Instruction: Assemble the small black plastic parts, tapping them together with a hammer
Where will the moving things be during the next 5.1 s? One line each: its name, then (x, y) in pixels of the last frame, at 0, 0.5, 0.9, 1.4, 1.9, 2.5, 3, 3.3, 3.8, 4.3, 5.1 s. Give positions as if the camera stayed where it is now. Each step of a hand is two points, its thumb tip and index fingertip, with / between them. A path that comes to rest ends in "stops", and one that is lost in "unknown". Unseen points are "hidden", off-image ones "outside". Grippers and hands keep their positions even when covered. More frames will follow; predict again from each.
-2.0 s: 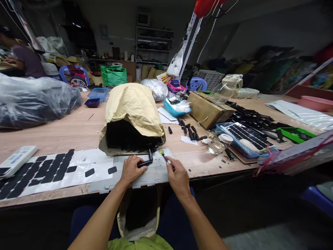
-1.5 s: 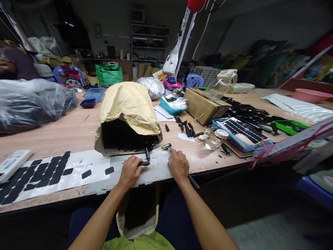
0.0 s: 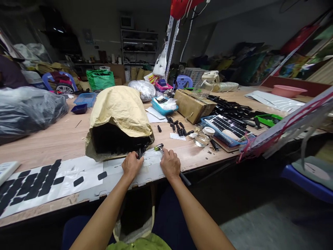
small hammer with yellow-green tip: (162, 151) (162, 152) (146, 164) (139, 169) (165, 149) (162, 147) (162, 146) (161, 147) (162, 147) (161, 147) (146, 164)
small black plastic part: (139, 153) (137, 164) (137, 163) (137, 163) (137, 163) (152, 213) hidden hidden hidden hidden hidden
left hand: (141, 158)/(138, 159) (135, 167)/(136, 163) (135, 165)/(136, 162) (135, 166)/(136, 164) (136, 166)/(136, 164) (150, 216)/(150, 212) (141, 208)/(140, 206) (149, 192)/(151, 188) (121, 146)/(120, 149) (134, 165)/(134, 163) (134, 165)/(135, 162)
right hand: (165, 155)/(164, 150) (165, 156)/(162, 150) (150, 168)/(145, 161) (145, 170)/(140, 164) (167, 151)/(165, 146) (163, 150)/(162, 144) (163, 150)/(162, 144) (163, 150)/(162, 145) (163, 150)/(162, 145) (163, 150)/(162, 144) (149, 167)/(145, 160)

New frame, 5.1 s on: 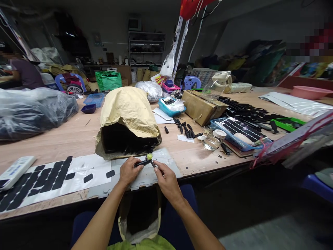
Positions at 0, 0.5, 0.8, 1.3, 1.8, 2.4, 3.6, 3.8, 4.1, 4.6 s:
small hammer with yellow-green tip: (153, 165) (145, 168) (169, 153) (172, 150) (172, 150) (172, 149) (169, 153) (154, 166) (153, 165) (148, 168)
small black plastic part: (143, 162) (143, 163) (143, 163) (151, 176) (144, 203) hidden hidden hidden hidden hidden
left hand: (141, 165)/(141, 163) (140, 165)/(142, 163) (141, 166)/(141, 163) (149, 182)/(149, 179) (147, 209)/(147, 201) (129, 145)/(127, 145) (143, 166)/(144, 164) (143, 166)/(145, 163) (144, 165)/(146, 164) (142, 165)/(145, 167)
right hand: (157, 168)/(152, 161) (150, 171)/(145, 164) (170, 157)/(167, 151) (174, 153)/(173, 148) (174, 153)/(174, 148) (174, 153)/(174, 149) (170, 158)/(168, 149) (158, 170)/(154, 160) (156, 171)/(152, 160) (152, 173)/(146, 163)

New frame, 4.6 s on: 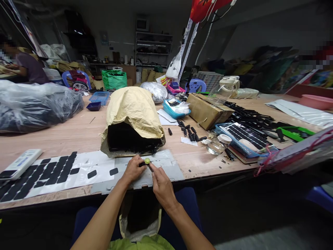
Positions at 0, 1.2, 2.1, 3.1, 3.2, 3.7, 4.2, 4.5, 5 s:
small hammer with yellow-green tip: (151, 168) (174, 153) (174, 153) (174, 153) (174, 153) (174, 153) (176, 153) (159, 164) (155, 166)
small black plastic part: hidden hidden hidden hidden (118, 151) (148, 163) stops
left hand: (146, 165)/(148, 167) (147, 168)/(149, 166) (154, 208)/(156, 202) (118, 151)/(119, 149) (117, 152)/(117, 149) (148, 165)/(149, 162) stops
right hand: (155, 173)/(150, 163) (176, 157)/(174, 151) (175, 157)/(174, 150) (175, 157)/(174, 150) (175, 158)/(174, 150) (174, 158)/(174, 150) (177, 156)/(174, 150) (163, 167)/(158, 159) (158, 171)/(153, 162)

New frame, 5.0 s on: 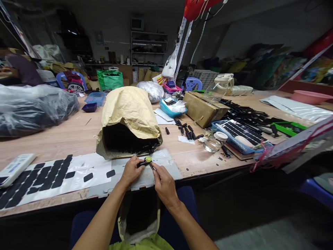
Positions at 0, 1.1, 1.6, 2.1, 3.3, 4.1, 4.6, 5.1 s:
small hammer with yellow-green tip: (152, 167) (173, 156) (173, 156) (174, 155) (174, 155) (158, 165) (151, 165) (170, 156)
small black plastic part: (144, 163) (152, 175) hidden hidden hidden hidden hidden hidden
small black plastic part: hidden hidden hidden hidden (124, 147) (146, 163) stops
left hand: (143, 166)/(146, 162) (150, 178)/(153, 177) (148, 208)/(147, 210) unknown
right hand: (156, 171)/(150, 163) (176, 160)/(174, 154) (176, 160)/(174, 153) (176, 160)/(174, 153) (175, 160)/(174, 153) (162, 167)/(157, 160) (155, 169)/(150, 162) (172, 160)/(169, 154)

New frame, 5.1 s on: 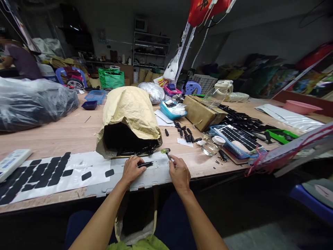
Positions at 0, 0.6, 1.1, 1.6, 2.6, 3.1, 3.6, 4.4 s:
small hammer with yellow-green tip: (170, 158) (170, 157) (170, 156) (169, 157) (170, 156) (175, 163) stops
small black plastic part: (146, 165) (157, 196) hidden hidden hidden hidden hidden hidden
small black plastic part: hidden hidden hidden hidden (141, 163) (144, 172) (145, 178) (146, 180)
left hand: (144, 167)/(144, 164) (153, 196)/(155, 194) (148, 210)/(148, 209) (119, 149)/(118, 149) (141, 163)/(140, 162) (145, 168)/(142, 170) (146, 172)/(146, 173) (145, 173)/(144, 172)
right hand: (171, 161)/(168, 156) (172, 160)/(171, 155) (172, 160)/(171, 155) (172, 160)/(171, 154) (171, 161)/(171, 154) (143, 178)/(148, 180) (144, 181)/(147, 184) (145, 184)/(149, 185)

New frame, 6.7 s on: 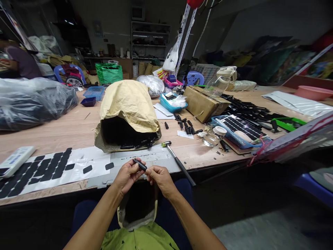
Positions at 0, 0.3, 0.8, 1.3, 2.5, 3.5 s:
left hand: (141, 163)/(140, 160) (139, 165)/(139, 161) (139, 165)/(139, 162) (142, 166)/(140, 164) (143, 172)/(145, 167) (144, 154)/(137, 167)
right hand: (146, 169)/(147, 176) (149, 166)/(146, 174) (147, 172)/(147, 166) (147, 174)/(146, 170) (146, 172)/(144, 167) (135, 174)/(135, 171)

